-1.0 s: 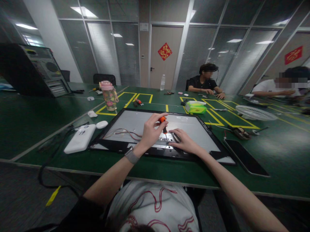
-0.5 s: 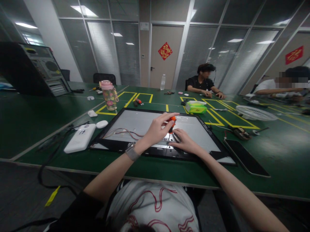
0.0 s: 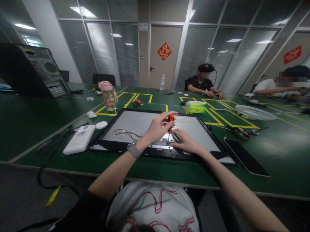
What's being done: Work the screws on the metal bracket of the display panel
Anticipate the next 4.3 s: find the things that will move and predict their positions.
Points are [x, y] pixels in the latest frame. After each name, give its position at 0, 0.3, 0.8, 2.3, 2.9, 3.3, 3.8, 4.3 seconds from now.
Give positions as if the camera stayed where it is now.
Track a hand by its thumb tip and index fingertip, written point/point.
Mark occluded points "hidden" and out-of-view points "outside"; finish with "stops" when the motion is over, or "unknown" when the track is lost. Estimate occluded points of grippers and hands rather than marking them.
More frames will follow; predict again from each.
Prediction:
orange and black screwdriver: [170, 127] [169, 126] [164, 127] stops
left hand: [174, 122]/[179, 114] [171, 120]/[176, 113] [169, 119]/[169, 116] [166, 117]/[171, 113] [168, 120]/[168, 115] [167, 118]/[168, 114] [167, 122]/[171, 111] [167, 122]/[171, 111]

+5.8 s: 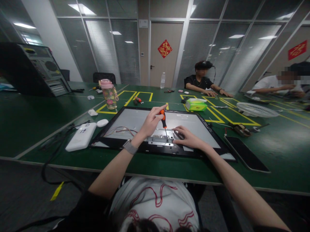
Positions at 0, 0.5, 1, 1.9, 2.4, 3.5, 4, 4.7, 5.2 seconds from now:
orange and black screwdriver: [164, 122] [166, 123] [166, 123] [166, 124] [165, 124] [167, 124] [163, 120] [153, 122] [152, 122]
left hand: [163, 115]/[168, 106] [167, 117]/[170, 109] [168, 118]/[171, 110] [168, 118]/[170, 108] [166, 117]/[171, 108] [169, 120]/[172, 109] [165, 115]/[164, 103] [156, 117]/[155, 108] [153, 112]/[155, 110]

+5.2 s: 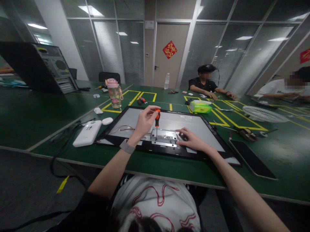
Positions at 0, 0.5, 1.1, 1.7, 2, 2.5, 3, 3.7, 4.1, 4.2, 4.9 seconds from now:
orange and black screwdriver: [157, 122] [156, 122] [157, 121] [156, 122] [156, 121] [156, 121] [153, 121] [141, 117] [131, 129] [130, 129] hidden
left hand: [158, 112]/[160, 110] [162, 115]/[163, 109] [157, 111]/[162, 107] [160, 113]/[162, 108] [156, 111]/[162, 105] [158, 111]/[161, 108] [159, 113]/[159, 109] [142, 113]/[137, 110] [126, 132]/[128, 132] [127, 132]/[129, 132] [152, 139]/[157, 128]

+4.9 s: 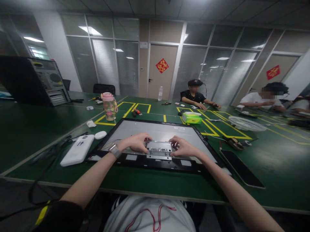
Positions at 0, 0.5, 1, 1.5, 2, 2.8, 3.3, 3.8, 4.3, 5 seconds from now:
orange and black screwdriver: hidden hidden hidden [124, 143] [130, 120] [148, 133] [151, 135] [158, 133] [152, 136] [149, 136]
left hand: [147, 153]/[152, 141] [147, 153]/[152, 141] [149, 151]/[153, 140] [119, 148]/[124, 144] [135, 119]/[130, 113] [151, 129]/[150, 121] [153, 130]/[155, 123] [165, 130]/[166, 128] [152, 125]/[158, 121] [153, 127]/[152, 124]

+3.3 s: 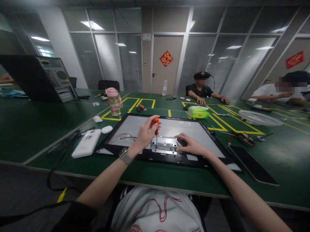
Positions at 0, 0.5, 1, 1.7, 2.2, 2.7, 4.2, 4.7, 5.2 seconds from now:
orange and black screwdriver: [156, 130] [164, 127] [157, 130] [154, 130] [155, 130] [154, 129] [133, 122] [130, 136] [126, 137]
left hand: [158, 124]/[159, 117] [170, 124]/[171, 122] [157, 119]/[163, 115] [158, 121]/[157, 118] [155, 119]/[159, 116] [153, 118]/[158, 113] [134, 122]/[131, 120] [129, 139]/[132, 134] [159, 140]/[161, 131]
right hand: [176, 150]/[173, 139] [176, 150]/[173, 139] [176, 150]/[174, 139] [176, 150]/[173, 139] [176, 150]/[173, 139] [176, 150]/[173, 139] [202, 140]/[205, 133] [240, 157]/[255, 156] [242, 159]/[253, 157]

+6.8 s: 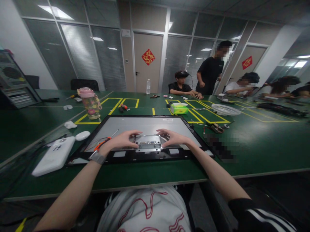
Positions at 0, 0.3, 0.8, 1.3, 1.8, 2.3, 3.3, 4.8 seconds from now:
right hand: [162, 148]/[156, 131] [160, 148]/[156, 132] [161, 146]/[157, 133] [161, 145]/[158, 134] [160, 140]/[158, 131] [159, 140]/[156, 130] [162, 146]/[158, 133] [161, 146]/[158, 134]

